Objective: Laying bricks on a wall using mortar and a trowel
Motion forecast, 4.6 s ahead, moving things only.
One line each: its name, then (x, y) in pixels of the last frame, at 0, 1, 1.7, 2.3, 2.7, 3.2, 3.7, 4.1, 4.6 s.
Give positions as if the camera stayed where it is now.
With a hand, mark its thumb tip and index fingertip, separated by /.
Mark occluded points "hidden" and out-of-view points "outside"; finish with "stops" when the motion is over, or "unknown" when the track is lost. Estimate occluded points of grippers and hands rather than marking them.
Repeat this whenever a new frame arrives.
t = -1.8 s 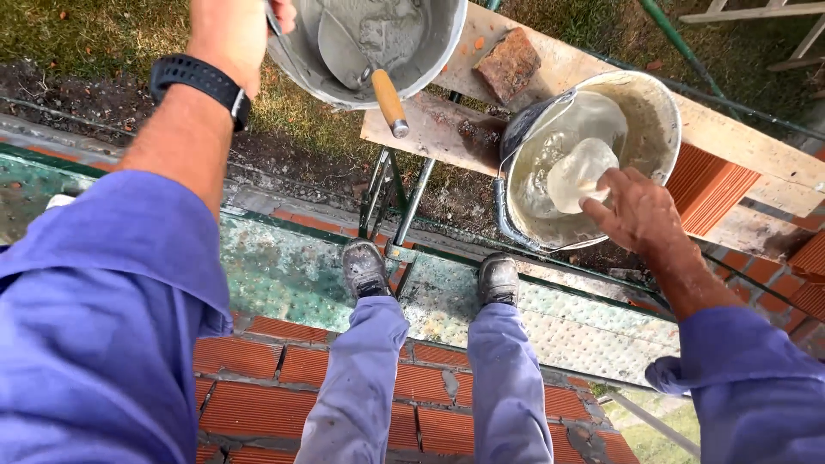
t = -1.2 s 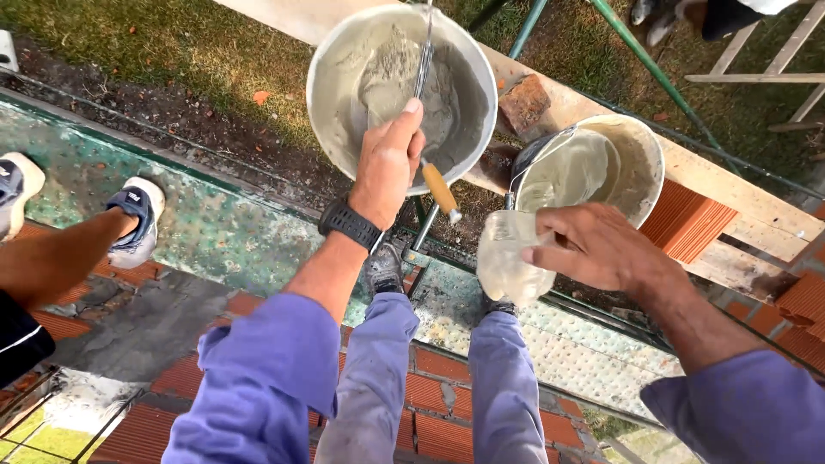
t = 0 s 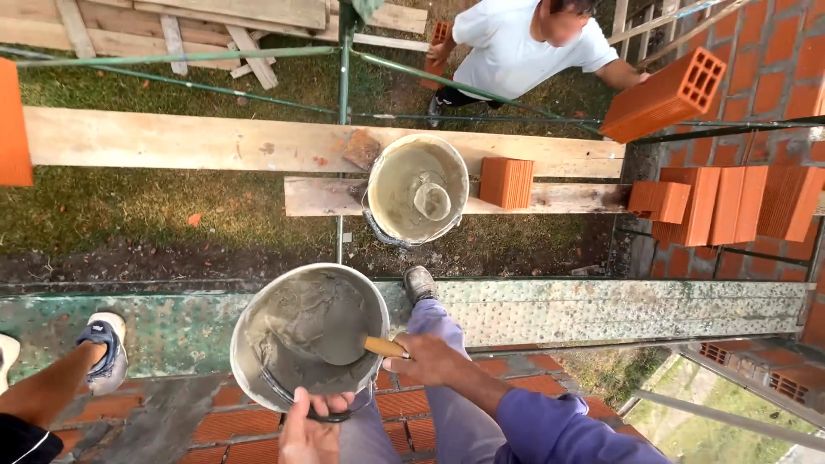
gray mortar bucket: (311, 338) (371, 433) (366, 385) (356, 412) (322, 444) (329, 455) outside (348, 463) outside
trowel with wooden handle: (351, 343) (417, 420) (404, 381) (388, 459) (388, 405) (359, 440) (408, 361) (396, 459) (401, 401)
left hand: (296, 393)/(320, 411) outside outside/(383, 463) outside outside outside outside stops
right hand: (386, 361)/(399, 354) (430, 455)/(447, 435) (435, 448)/(456, 425) outside outside/(391, 436) outside/(381, 461) (419, 402)/(420, 382) outside (442, 439)/(418, 419)

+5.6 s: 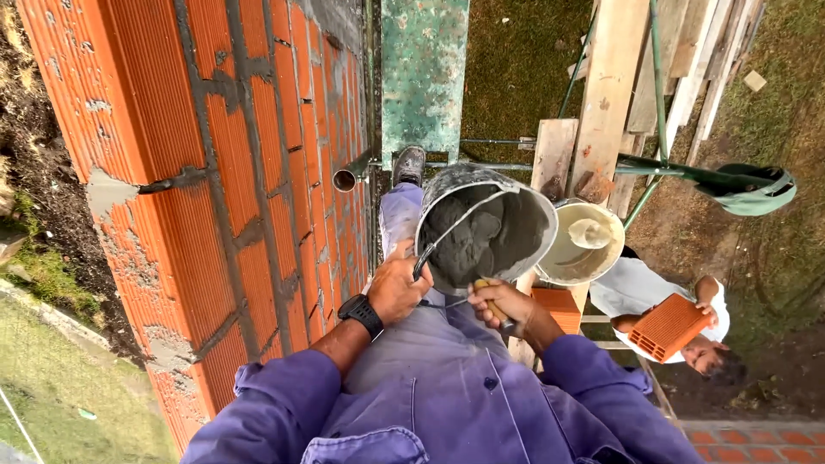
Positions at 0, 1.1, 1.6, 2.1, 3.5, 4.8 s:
gray mortar bucket: (485, 232) (441, 219) (405, 216) (395, 216) (392, 210) (413, 214)
trowel with wooden handle: (474, 277) (444, 237) (429, 238) (449, 226) (422, 218) (441, 252)
left hand: (424, 271)/(432, 275) (399, 257)/(395, 270) (379, 260)/(378, 272) (370, 267)/(369, 284) (365, 273)/(365, 284) (382, 287)/(389, 287)
right hand: (470, 294)/(471, 288) (478, 266)/(467, 248) (466, 266)/(447, 244) (473, 253)/(470, 224) (453, 255)/(447, 239) (454, 263)/(464, 272)

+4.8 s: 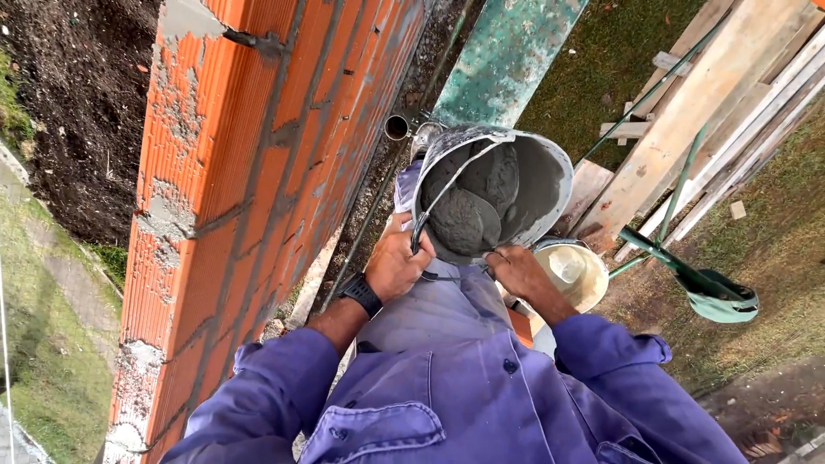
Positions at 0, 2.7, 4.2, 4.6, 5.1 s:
gray mortar bucket: (491, 196) (401, 127) (401, 125) (404, 127) (417, 121)
trowel with wooden handle: (480, 242) outside outside outside (480, 3)
left hand: (428, 251)/(436, 254) (387, 194)/(387, 200) (369, 196)/(376, 191) (375, 190)/(374, 186) (378, 159)/(383, 178)
right hand: (488, 258)/(491, 270) outside outside outside (458, 100)/(473, 120)

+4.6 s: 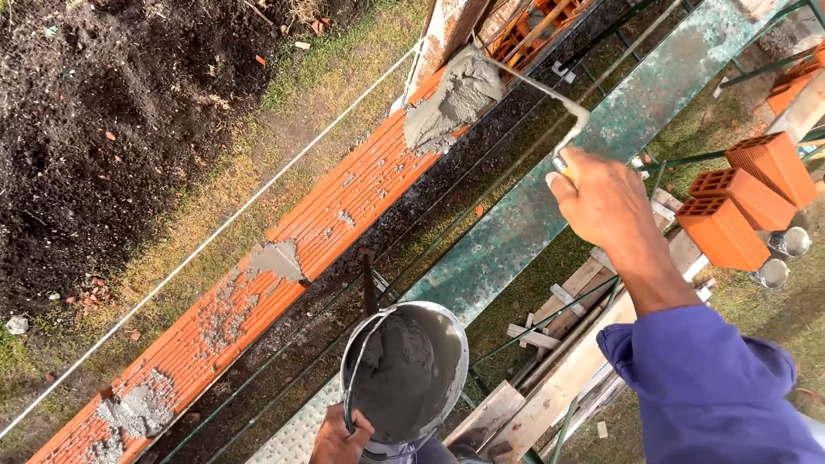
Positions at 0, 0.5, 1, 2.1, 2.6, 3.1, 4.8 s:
gray mortar bucket: (405, 375) (418, 376) (442, 397) (437, 392) (388, 403) (360, 404) hidden
trowel with wooden handle: (565, 106) (505, 351) (516, 390) (432, 432) (454, 325) (386, 264) (671, 289)
left hand: (364, 428)/(363, 422) (376, 401)/(375, 418) (396, 422)/(385, 427) (386, 460)/(395, 459) outside outside unknown
right hand: (556, 179)/(572, 175) (478, 416)/(485, 435) (527, 447)/(534, 433) outside (463, 368)/(446, 374) (350, 285)/(352, 289) (624, 343)/(604, 334)

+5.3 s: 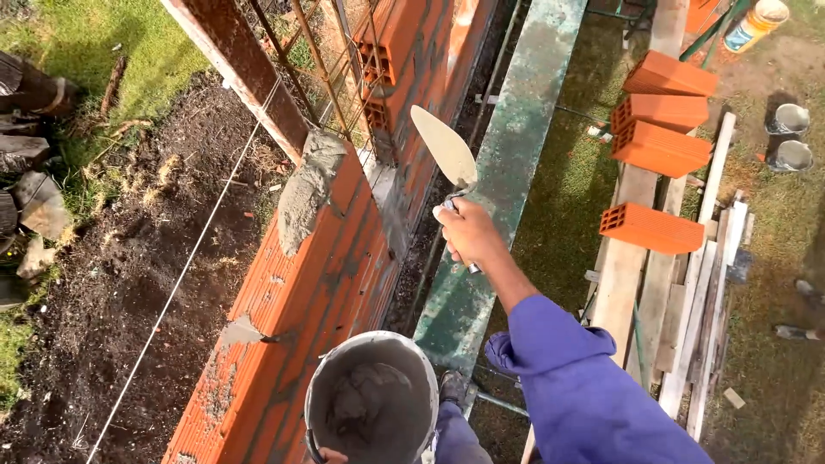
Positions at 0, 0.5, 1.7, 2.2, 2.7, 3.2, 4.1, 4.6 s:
gray mortar bucket: hidden (370, 409) (362, 404) (365, 407) (368, 410) (377, 394) (410, 382) (406, 385)
trowel with wooden handle: (454, 165) (453, 186) (386, 215) (343, 192) (358, 283) (423, 346) (427, 385) (458, 360)
right hand: (438, 212)/(438, 220) (441, 225)/(444, 229) (402, 241)/(401, 256) (361, 206)/(362, 220) (381, 296)/(386, 312) (450, 385)/(461, 377) (460, 394)/(468, 399) (485, 400)/(497, 399)

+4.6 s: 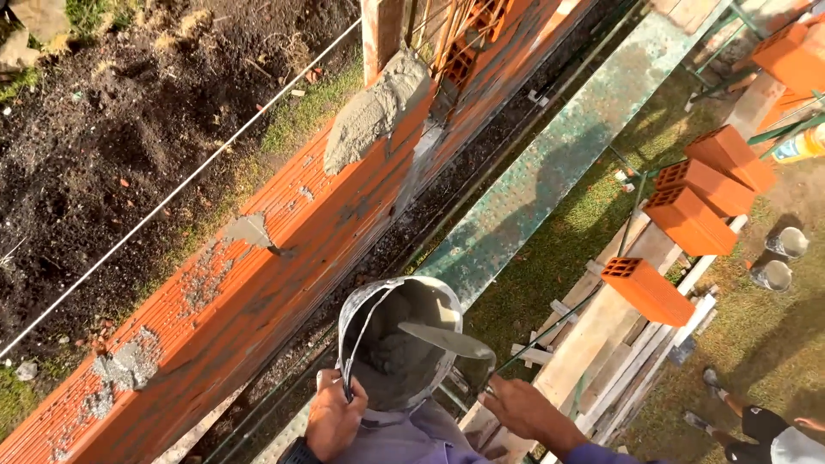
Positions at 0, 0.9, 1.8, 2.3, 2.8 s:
gray mortar bucket: (400, 348) (409, 343) (329, 370) (308, 378) (317, 361)
trowel with wooden handle: (464, 347) (419, 368) (348, 289) (247, 291) (309, 382)
left hand: (356, 386)/(350, 387) (359, 412)/(365, 412) (304, 437)/(308, 440) (284, 444)/(290, 445) (284, 416)/(291, 418)
right hand: (480, 396)/(487, 398) (422, 390)/(440, 396) (359, 314)/(361, 336) (275, 283)/(277, 307) (346, 386)/(343, 414)

